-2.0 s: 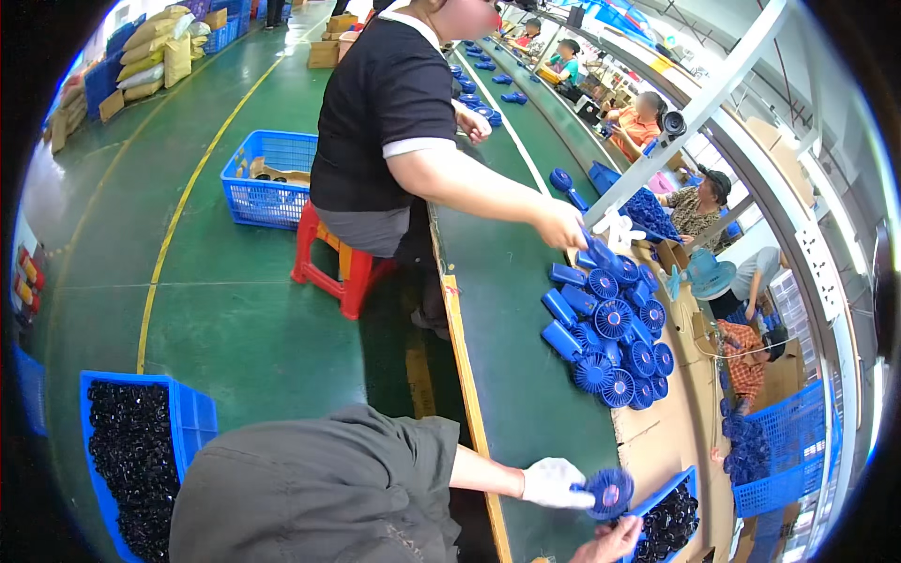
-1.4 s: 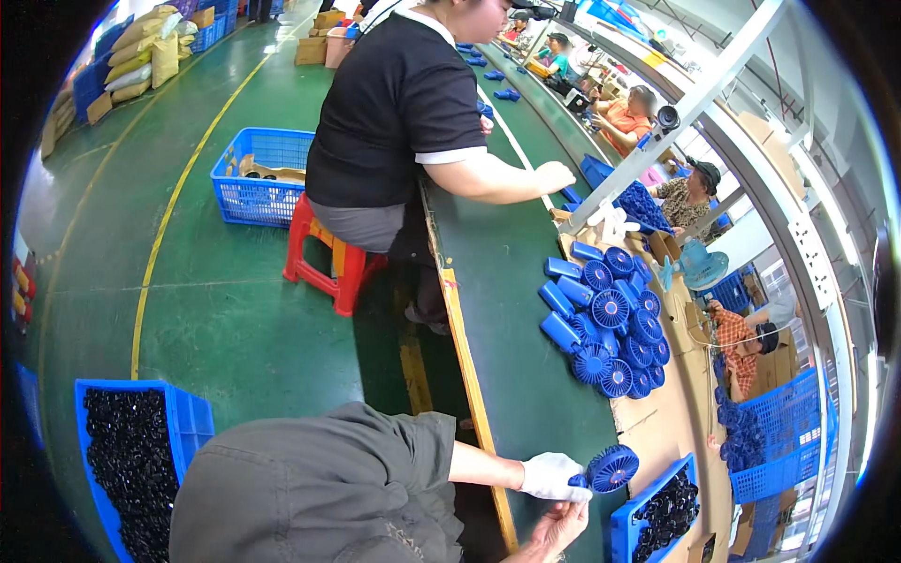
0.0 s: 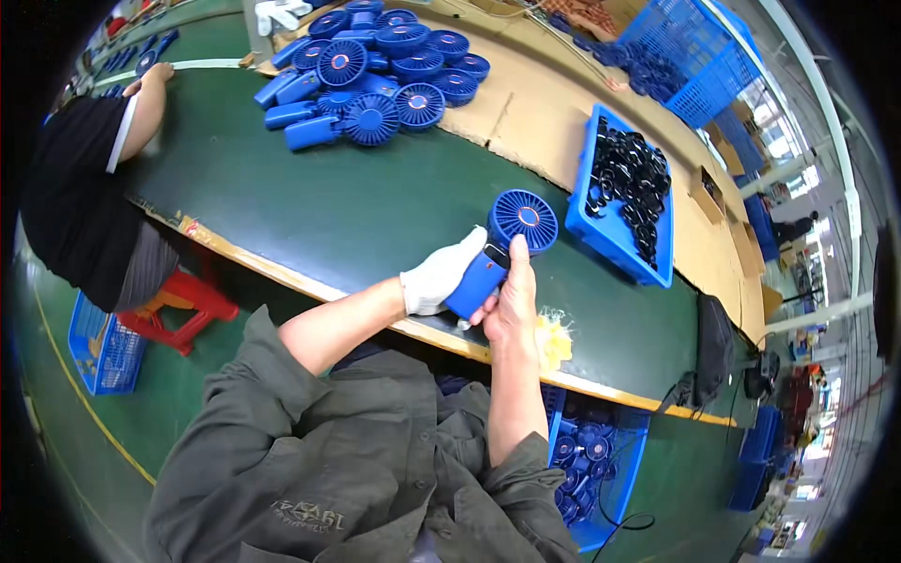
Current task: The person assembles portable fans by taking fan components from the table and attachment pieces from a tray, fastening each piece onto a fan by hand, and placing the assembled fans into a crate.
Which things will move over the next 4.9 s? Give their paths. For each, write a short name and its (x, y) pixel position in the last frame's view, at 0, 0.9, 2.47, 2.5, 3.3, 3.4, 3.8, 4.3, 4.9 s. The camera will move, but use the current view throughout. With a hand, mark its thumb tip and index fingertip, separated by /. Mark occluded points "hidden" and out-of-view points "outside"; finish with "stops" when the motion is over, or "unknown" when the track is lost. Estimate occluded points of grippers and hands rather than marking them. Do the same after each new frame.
blue portable fan: (503, 251) (493, 442) hidden hidden hidden hidden hidden hidden hidden
blue portable fan: (349, 124) (349, 124) (438, 224) (436, 224) (426, 164) (450, 159) (520, 211) (494, 203) (506, 190)
black plastic clip: hidden hidden hidden hidden (626, 195) (586, 217) hidden hidden hidden
left hand: (479, 226)/(496, 287) (460, 363)/(482, 355) (426, 249)/(398, 227) (422, 250)/(394, 228) (437, 168)/(450, 184) (478, 180)/(485, 180) (526, 216)/(520, 256) (479, 222)/(475, 249) (496, 207)/(491, 232)
right hand: (524, 235)/(484, 259) (481, 447)/(508, 404) (591, 182)/(591, 183) (587, 181)/(587, 182) (639, 175)/(628, 171) (583, 207)/(577, 202) (555, 227)/(557, 221) (475, 255)/(483, 247) (505, 235)/(498, 244)

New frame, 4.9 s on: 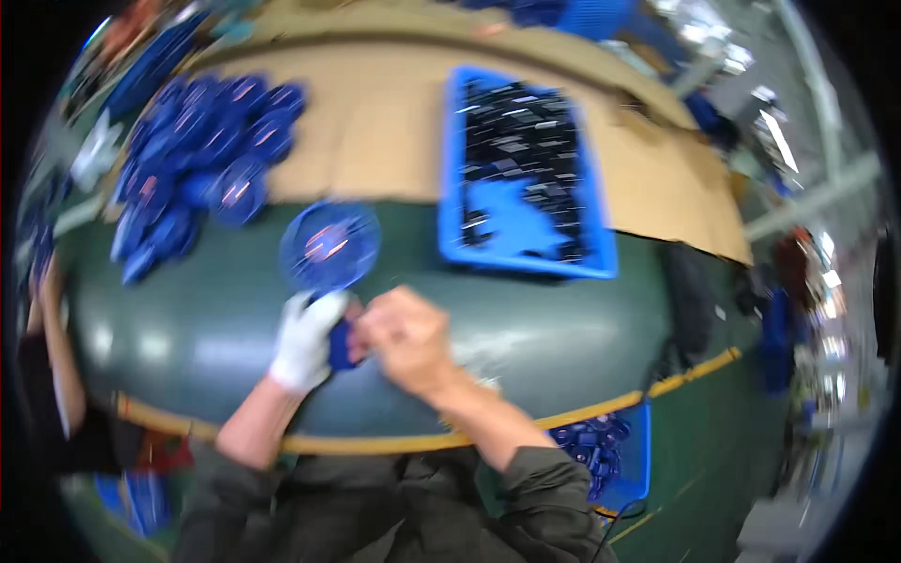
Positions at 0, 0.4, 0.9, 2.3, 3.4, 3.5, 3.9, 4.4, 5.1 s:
blue portable fan: (334, 274) (371, 298) (395, 290) (508, 456) hidden hidden hidden hidden hidden
blue portable fan: (160, 243) (160, 243) (160, 243) (160, 243) (215, 260) (270, 280) (407, 342) (401, 345) (300, 272)
black plastic clip: hidden hidden hidden hidden hidden hidden hidden (455, 200) (404, 294)
left hand: (338, 291)/(351, 315) (327, 288)/(396, 327) (356, 307)/(389, 324) (320, 362)/(324, 342) (229, 285)/(195, 263) (276, 312)/(245, 285) (400, 361)/(364, 331) (378, 366)/(360, 340) (325, 307)/(329, 285)
right hand: (361, 321)/(363, 327) (398, 280)/(354, 323) (349, 331)/(355, 291) (489, 469)/(500, 459) (504, 318)/(511, 318) (516, 238)/(530, 249) (478, 164)/(474, 166) (451, 228)/(470, 193) (397, 306)/(408, 290)

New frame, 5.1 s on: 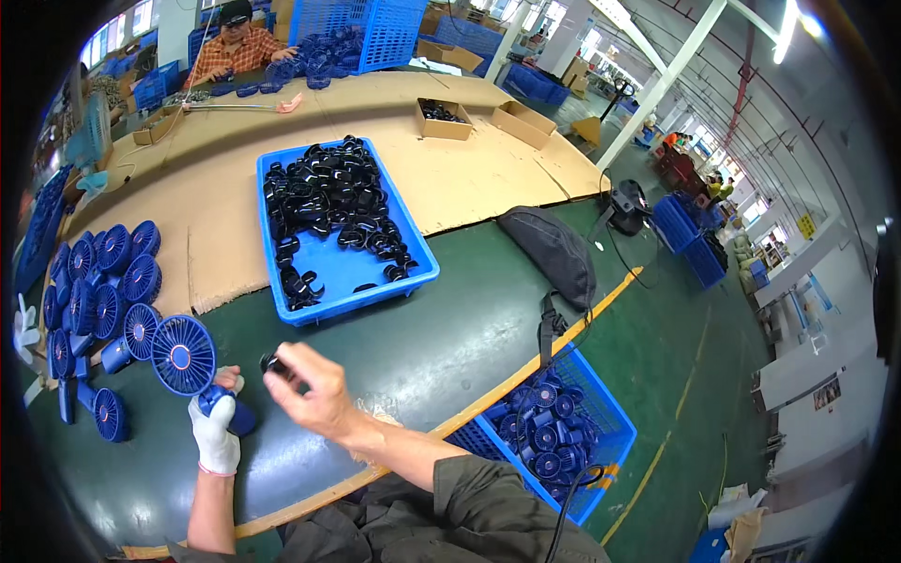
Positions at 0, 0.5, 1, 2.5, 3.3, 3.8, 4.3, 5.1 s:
blue portable fan: (197, 374) (214, 371) (230, 377) (225, 391) (436, 487) hidden hidden hidden
blue portable fan: (103, 408) (103, 408) (103, 408) (103, 408) (103, 408) (103, 408) (143, 436) (176, 480)
black plastic clip: (273, 365) (243, 403) (236, 412) (264, 385) hidden hidden hidden hidden
left hand: (225, 397)/(226, 379) (211, 400)/(237, 391) (256, 410)/(254, 407) (230, 378)/(284, 402) (77, 423)/(66, 415) (111, 446)/(103, 434) (138, 440)/(130, 434) (177, 489)/(160, 486)
right hand: (272, 376)/(274, 360) (250, 408)/(237, 389) (246, 403)/(252, 415) (268, 365)/(267, 399) (437, 507)/(434, 490) (521, 455)/(519, 460) (362, 396)/(369, 394) (309, 274)/(308, 257)

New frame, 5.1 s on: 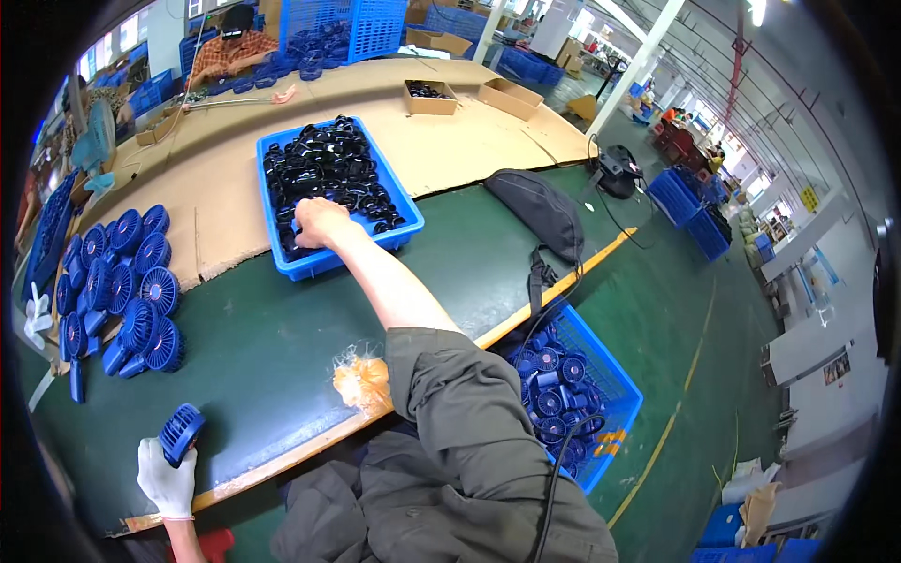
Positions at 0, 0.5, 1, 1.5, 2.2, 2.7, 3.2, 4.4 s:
blue portable fan: (179, 436) (176, 429) (169, 330) (211, 322) (226, 325) (254, 319) (254, 320) (437, 441)
black plastic clip: hidden (291, 215) (245, 328) (229, 342) (247, 337) (260, 334) (262, 339) hidden
left hand: (181, 452)/(164, 449) (177, 450)/(163, 449) (187, 343)/(189, 326) (220, 346)/(235, 343) (244, 343)/(247, 349) (228, 326)/(285, 346) (235, 327)/(282, 359) (121, 348)/(106, 333)
right hand: (306, 238)/(305, 225) (294, 225)/(301, 187) (245, 342)/(243, 332) (235, 352)/(238, 350) (246, 327)/(252, 346) (262, 304)/(262, 348) (249, 343)/(244, 331) (427, 466)/(434, 454)

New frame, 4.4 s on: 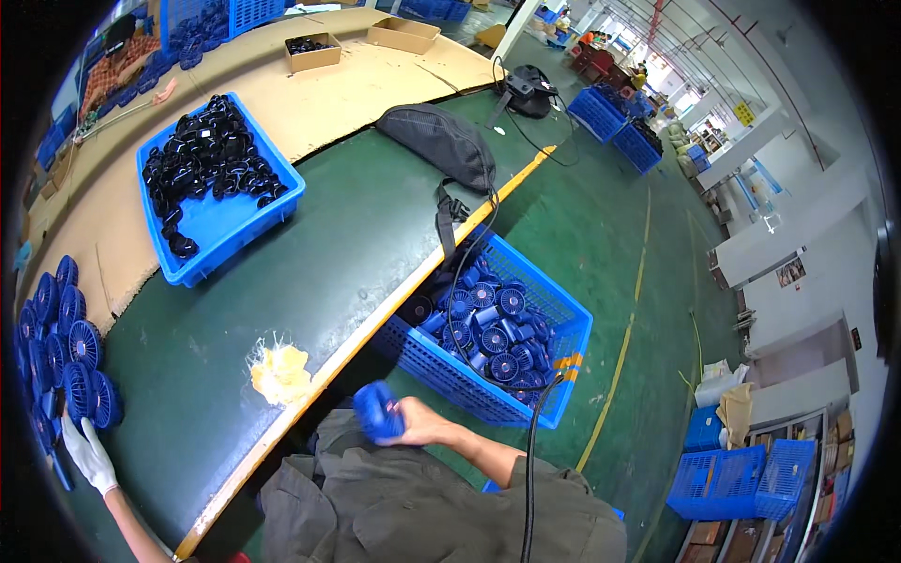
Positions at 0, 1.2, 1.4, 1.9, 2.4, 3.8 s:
blue portable fan: (77, 398) (214, 405) (219, 391) (220, 397) (130, 389) (152, 367)
black plastic clip: hidden hidden hidden (174, 203) (143, 303) (177, 396)
left hand: (77, 418)/(62, 408) (233, 428)/(195, 399) (232, 417)/(200, 402) (223, 419)/(199, 408) (149, 400)/(149, 386) (182, 391)/(174, 384)
right hand: (379, 442)/(383, 426) (197, 242)/(212, 224) (191, 260)/(202, 236) (173, 214)/(175, 185) (147, 305)/(141, 298) (170, 365)/(168, 365)

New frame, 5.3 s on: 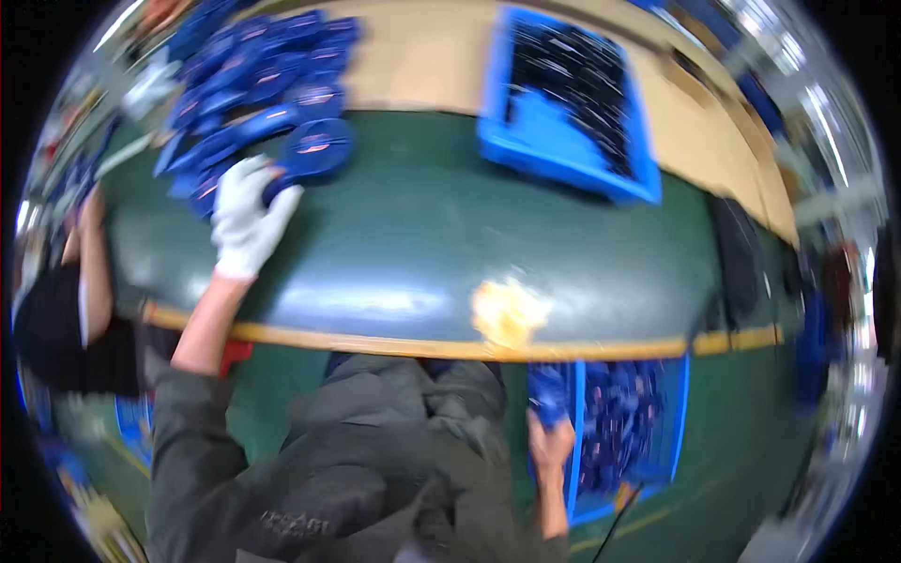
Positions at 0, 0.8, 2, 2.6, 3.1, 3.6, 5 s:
blue portable fan: (298, 160) (358, 184) (433, 214) (360, 173) (377, 209) (368, 193) (396, 266)
black plastic clip: hidden hidden hidden (426, 176) (396, 199) (357, 233) hidden
left hand: (288, 191)/(274, 171) (351, 202)/(325, 186) (422, 247)/(393, 231) (387, 215)/(389, 194) (383, 220)/(402, 286) (384, 228)/(385, 267) (332, 323)/(375, 306)
right hand: (533, 411)/(543, 401) (484, 341)/(503, 341) (564, 130)/(562, 121) (435, 179)/(427, 178) (391, 227)/(391, 222) (390, 263)/(394, 221) (329, 346)/(341, 242)

